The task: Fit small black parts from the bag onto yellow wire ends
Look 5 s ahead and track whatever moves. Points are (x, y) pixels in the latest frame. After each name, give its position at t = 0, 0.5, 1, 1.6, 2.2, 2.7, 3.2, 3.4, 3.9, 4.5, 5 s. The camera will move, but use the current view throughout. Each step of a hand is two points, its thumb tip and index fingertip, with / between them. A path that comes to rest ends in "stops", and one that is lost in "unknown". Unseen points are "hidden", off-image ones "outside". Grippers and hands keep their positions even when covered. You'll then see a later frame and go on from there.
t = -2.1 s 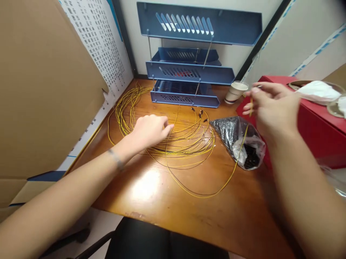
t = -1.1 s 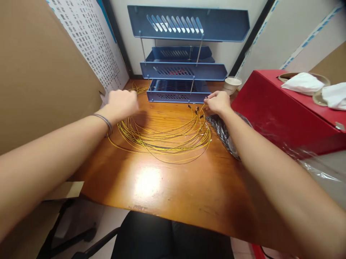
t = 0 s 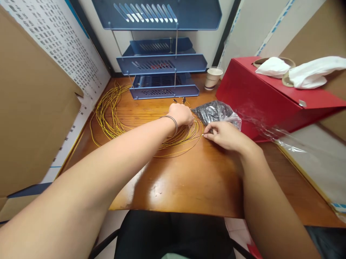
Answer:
left hand: (192, 121)/(187, 114) (181, 98)/(181, 105) (191, 108)/(190, 116) (191, 102)/(185, 111) (189, 124)/(190, 122) (188, 125)/(187, 118) (178, 119)/(180, 116) (169, 116)/(172, 112) (175, 115)/(176, 113) (195, 119)/(187, 116) (178, 103)/(171, 103)
right hand: (206, 135)/(206, 136) (204, 136)/(202, 137) (184, 122)/(183, 126) (189, 122)/(187, 123) (187, 123)/(187, 122) (184, 124)/(186, 121) (202, 110)/(203, 112) (214, 107)/(215, 107) (197, 119)/(199, 116) (198, 116)/(201, 116) (197, 116)/(201, 115)

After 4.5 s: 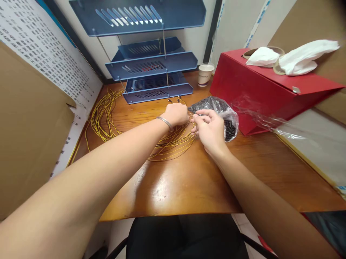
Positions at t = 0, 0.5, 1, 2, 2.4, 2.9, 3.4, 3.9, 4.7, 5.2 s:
coiled bundle of yellow wires: (136, 134) (136, 135) (132, 138) (131, 137) (127, 142) stops
single yellow wire: hidden hidden hidden hidden (194, 121) (196, 113) (194, 116) (186, 115) (185, 116) (184, 116)
left hand: (191, 117)/(184, 114) (172, 103)/(166, 104) (179, 120)/(171, 121) (170, 121)/(167, 124) (196, 138)/(194, 148) (187, 132)/(190, 144) (183, 131)/(185, 140) (185, 135)/(184, 145) (184, 133)/(183, 145) (182, 133)/(184, 143)
right hand: (193, 114)/(197, 113) (192, 113)/(196, 112) (186, 122)/(185, 124) (185, 129)/(185, 131) (194, 106)/(196, 109) (193, 108)/(191, 111) (191, 112)/(191, 115) (185, 116)/(185, 119) (185, 117)/(187, 126) (183, 118)/(184, 127)

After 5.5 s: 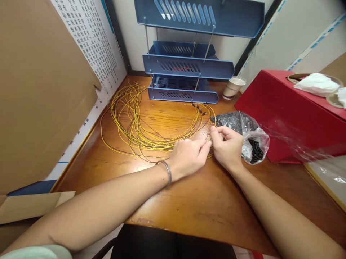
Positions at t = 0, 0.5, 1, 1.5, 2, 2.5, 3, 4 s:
single yellow wire: (212, 127) (215, 125) (216, 125) (217, 125) (222, 123) stops
right hand: (211, 128)/(210, 137) (214, 126)/(209, 136) (215, 124)/(209, 133) (215, 124)/(211, 136) (220, 120)/(215, 135) (219, 120)/(218, 138) (215, 123)/(217, 141) (217, 123)/(224, 141)

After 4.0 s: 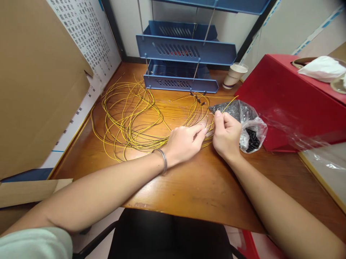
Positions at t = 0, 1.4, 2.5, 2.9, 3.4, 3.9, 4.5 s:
single yellow wire: (218, 114) (214, 116) (219, 116) (220, 115) (213, 118) (216, 116) (210, 117)
left hand: (206, 130)/(199, 142) (205, 131)/(200, 141) (205, 130)/(199, 141) (205, 129)/(198, 141) (204, 128)/(197, 141) (205, 129)/(195, 142) (183, 125)/(181, 129)
right hand: (214, 111)/(221, 130) (209, 113)/(216, 131) (217, 110)/(215, 129) (218, 109)/(215, 127) (208, 114)/(211, 133) (212, 112)/(214, 129) (207, 114)/(207, 130)

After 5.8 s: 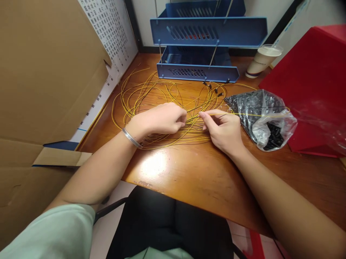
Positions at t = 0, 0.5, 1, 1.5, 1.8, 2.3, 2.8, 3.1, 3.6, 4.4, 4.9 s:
single yellow wire: (204, 114) (204, 113) (207, 111) (225, 104) (231, 102) (259, 106) (232, 118) (230, 119) (220, 112) (226, 107) (228, 104)
left hand: (180, 125)/(180, 128) (184, 126)/(181, 128) (186, 123)/(180, 127) (193, 134)/(182, 126) (189, 129)/(180, 126) (186, 121)/(176, 126) (212, 131)/(199, 132) (213, 131)/(200, 136) (210, 113)/(206, 119) (212, 114)/(207, 124) (208, 109)/(208, 119)
right hand: (199, 113)/(197, 120) (199, 112)/(198, 117) (205, 108)/(203, 116) (225, 96)/(218, 108) (234, 91)/(222, 107) (272, 85)/(240, 110) (231, 93)/(217, 125) (234, 92)/(214, 123) (216, 102)/(212, 115) (225, 96)/(222, 108) (231, 91)/(222, 109)

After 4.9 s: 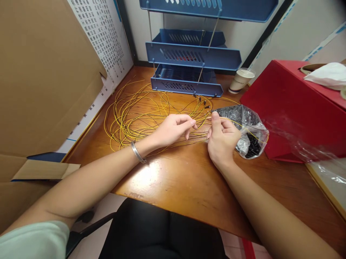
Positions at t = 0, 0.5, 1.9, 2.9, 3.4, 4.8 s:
single yellow wire: (213, 118) (208, 120) (208, 121) (204, 123) stops
left hand: (196, 122)/(196, 131) (197, 122)/(196, 129) (203, 123)/(196, 129) (202, 133)/(195, 142) (200, 135)/(194, 143) (203, 137)/(193, 147)
right hand: (214, 108)/(208, 122) (205, 114)/(204, 125) (208, 113)/(204, 127) (204, 116)/(201, 133) (202, 117)/(198, 132) (203, 118)/(205, 136)

